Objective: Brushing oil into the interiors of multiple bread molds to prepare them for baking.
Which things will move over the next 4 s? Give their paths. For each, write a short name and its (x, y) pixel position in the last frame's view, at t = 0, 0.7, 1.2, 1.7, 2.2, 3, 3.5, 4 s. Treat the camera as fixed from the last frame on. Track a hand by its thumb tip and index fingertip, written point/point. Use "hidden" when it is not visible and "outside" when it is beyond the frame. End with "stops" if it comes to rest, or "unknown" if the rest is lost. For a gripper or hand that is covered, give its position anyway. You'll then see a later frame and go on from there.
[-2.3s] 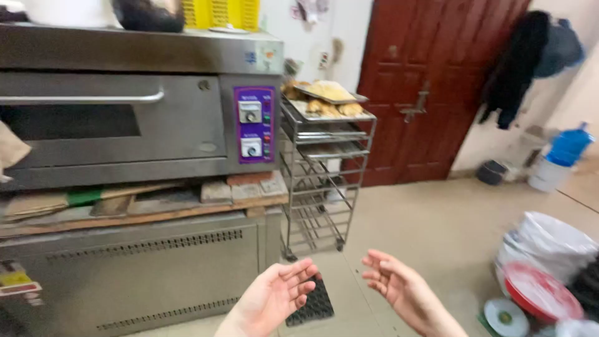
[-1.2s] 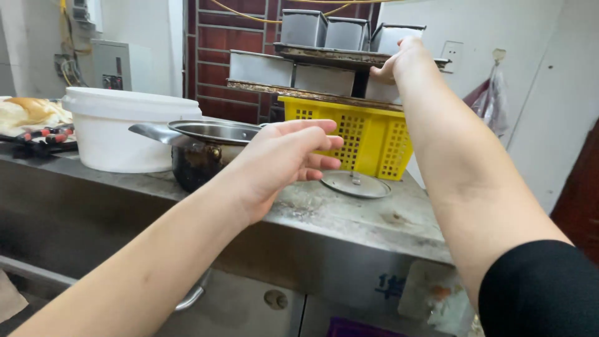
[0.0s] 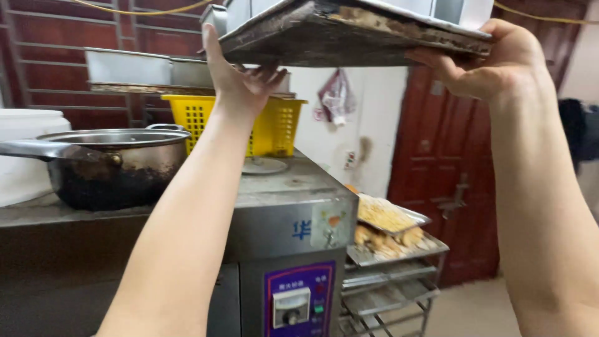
large metal baking tray: (346, 36) (394, 311) outside outside outside outside stops
small metal bread mold: hidden (469, 306) outside outside outside outside stops
small metal bread mold: hidden (517, 289) outside outside outside outside stops
metal bread mold: hidden (349, 259) outside outside outside outside stops
left hand: (209, 26)/(249, 39) (328, 304)/(337, 285) outside outside outside outside outside outside
right hand: (479, 31)/(444, 33) outside/(526, 336) outside outside outside outside outside outside

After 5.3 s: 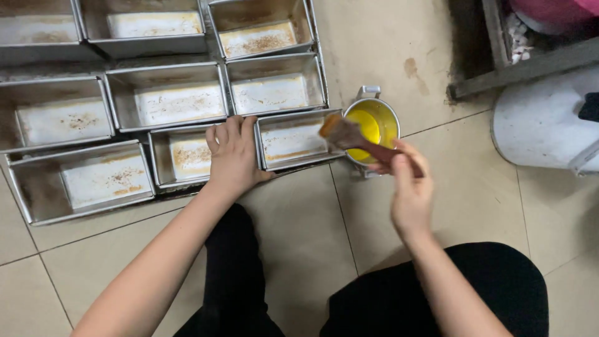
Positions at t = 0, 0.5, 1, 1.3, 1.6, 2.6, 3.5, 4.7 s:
small metal bread mold: (298, 140) (293, 140) (302, 145) (312, 142) (303, 143) (306, 146) (304, 152) (311, 156)
metal bread mold: (198, 154) (198, 154) (200, 160) (190, 161) (186, 165) stops
wooden-handled pastry brush: (367, 148) (317, 139) (307, 148) (330, 140) (292, 151) (334, 166) (328, 153) (360, 151)
left hand: (271, 178)/(250, 116) (264, 186)/(256, 125) (262, 179)/(257, 114) (250, 172)/(252, 114) (270, 186)/(258, 119) (285, 184)/(308, 152) (299, 192)/(308, 123) (289, 189)/(264, 97)
right hand: (401, 157)/(394, 141) (335, 138)/(336, 131) (325, 138)/(325, 136) (336, 142)/(338, 138) (311, 146)/(306, 142) (349, 160)/(342, 161) (335, 163)/(335, 151) (365, 164)/(360, 149)

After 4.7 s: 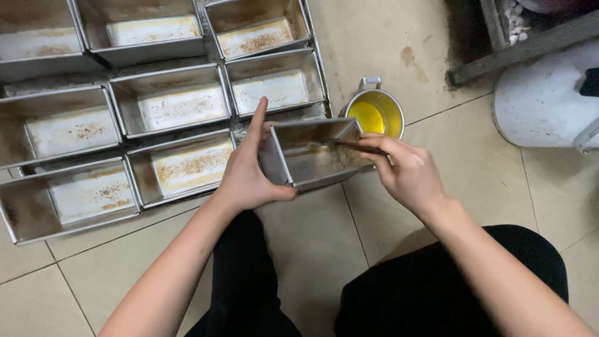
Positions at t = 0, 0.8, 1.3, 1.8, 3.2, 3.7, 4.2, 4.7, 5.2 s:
small metal bread mold: (314, 153) (318, 150) (325, 135) (334, 138) (311, 149) (293, 135) stops
small metal bread mold: (275, 82) (275, 82) (275, 82) (275, 82) (275, 82) (275, 82) (275, 85) (283, 79) (270, 59)
wooden-handled pastry brush: (356, 147) (356, 123) (353, 130) (314, 161) (424, 131) (418, 133) (431, 145) (426, 144) (421, 142)
left hand: (293, 189)/(259, 96) (291, 178)/(237, 101) (293, 191)/(218, 113) (293, 198)/(235, 132) (251, 176)/(261, 128) (234, 134)/(213, 68) (240, 134)/(211, 65) (255, 130)/(226, 57) (244, 111)/(220, 41)
right hand: (370, 156)/(363, 142) (373, 143)/(371, 130) (383, 148)/(386, 131) (336, 163)/(333, 151) (445, 130)/(448, 123) (440, 130)/(442, 125) (465, 148)/(462, 144) (458, 150)/(457, 145) (452, 149)/(452, 145)

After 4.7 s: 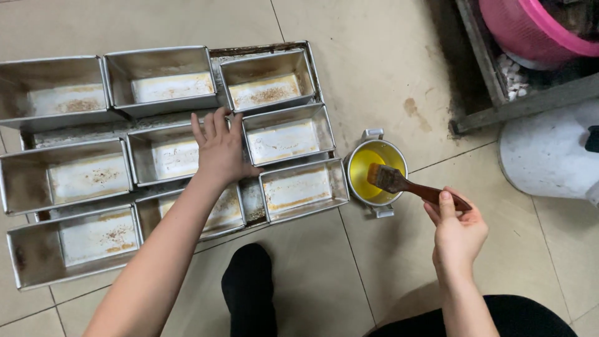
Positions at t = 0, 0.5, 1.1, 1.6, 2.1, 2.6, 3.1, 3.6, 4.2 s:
small metal bread mold: (286, 135) (275, 118) (281, 121) (283, 134) (270, 133) (274, 129) (273, 120) (264, 118) (278, 131)
wooden-handled pastry brush: (416, 188) (412, 186) (428, 182) (285, 156) (314, 140) (309, 153) (335, 121) (321, 158) (338, 126)
left hand: (259, 176)/(236, 114) (250, 159)/(231, 100) (268, 166)/(248, 105) (278, 194)/(240, 127) (271, 189)/(248, 135) (262, 183)/(253, 134) (264, 178)/(272, 146) (264, 178)/(266, 139) (290, 186)/(253, 136)
right hand: (446, 194)/(445, 189) (441, 193)/(441, 189) (464, 192)/(458, 191) (308, 154)/(307, 140) (315, 145)/(316, 133) (336, 139)/(330, 134) (353, 112)/(353, 111) (356, 139)/(351, 139) (344, 134)/(349, 121)

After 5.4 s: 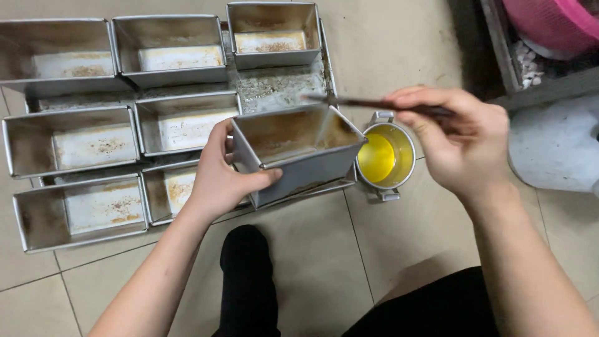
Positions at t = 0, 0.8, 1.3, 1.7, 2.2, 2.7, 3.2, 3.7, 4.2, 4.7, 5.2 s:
small metal bread mold: (295, 150) (305, 157) (296, 97) (289, 107) (290, 106) (303, 113) (292, 120) (281, 122) (289, 115) (288, 104) (288, 104)
small metal bread mold: (274, 33) (274, 33) (274, 33) (274, 33) (274, 33) (274, 33) (274, 33) (274, 33) (274, 33) (274, 33) (258, 12)
wooden-handled pastry brush: (374, 104) (304, 152) (297, 136) (307, 158) (318, 155) (298, 162) (331, 155) (357, 158) (403, 156) (399, 152) (404, 161)
left hand: (275, 173)/(246, 121) (285, 175)/(264, 128) (290, 169)/(230, 115) (269, 168)/(221, 136) (267, 170)/(235, 128) (260, 170)/(266, 123) (254, 175)/(263, 116) (246, 168)/(256, 111) (253, 149)/(239, 81) (216, 124)/(210, 62) (217, 65)/(203, 0)
right hand: (404, 109)/(403, 96) (318, 156)/(309, 145) (321, 142)/(321, 129) (341, 151)/(341, 138) (342, 146)/(342, 138) (316, 180)/(308, 174) (351, 166)/(344, 159) (378, 171)/(374, 163) (420, 157)/(424, 150) (418, 154)/(422, 148) (428, 164)/(430, 159)

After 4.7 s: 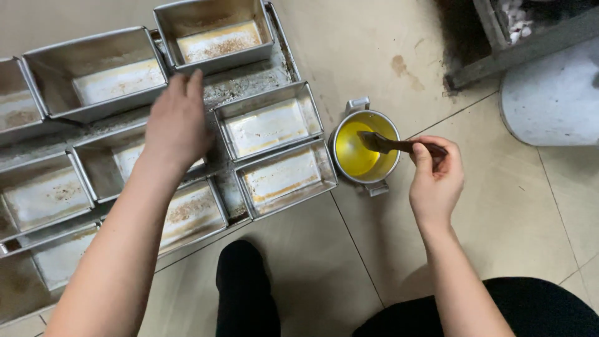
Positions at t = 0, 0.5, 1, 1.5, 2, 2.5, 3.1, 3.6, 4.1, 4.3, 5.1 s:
small metal bread mold: (214, 33) (236, 37) (258, 26) (246, 57) (271, 95) (271, 101) (271, 107) (257, 109) (237, 122) (219, 127) (243, 132)
wooden-handled pastry brush: (398, 145) (404, 154) (412, 147) (435, 131) (310, 93) (338, 93) (316, 125) (309, 163) (310, 100) (351, 72) (314, 93)
left hand: (208, 137)/(194, 75) (203, 75)/(180, 11) (252, 75)/outside (260, 125)/(185, 61) (279, 152)/(227, 96) (275, 152)/(239, 102) (263, 162)/(262, 114) (253, 158)/(254, 111) (278, 167)/(239, 108) (272, 169)/(226, 107) (256, 165)/(212, 102)
right hand: (418, 146)/(421, 139) (429, 155)/(431, 149) (446, 151)/(450, 147) (485, 157)/(473, 155) (329, 90)/(332, 77) (351, 94)/(353, 84) (336, 133)/(325, 130) (359, 177)/(341, 175) (318, 104)/(319, 91) (367, 76)/(373, 66) (334, 94)/(326, 86)

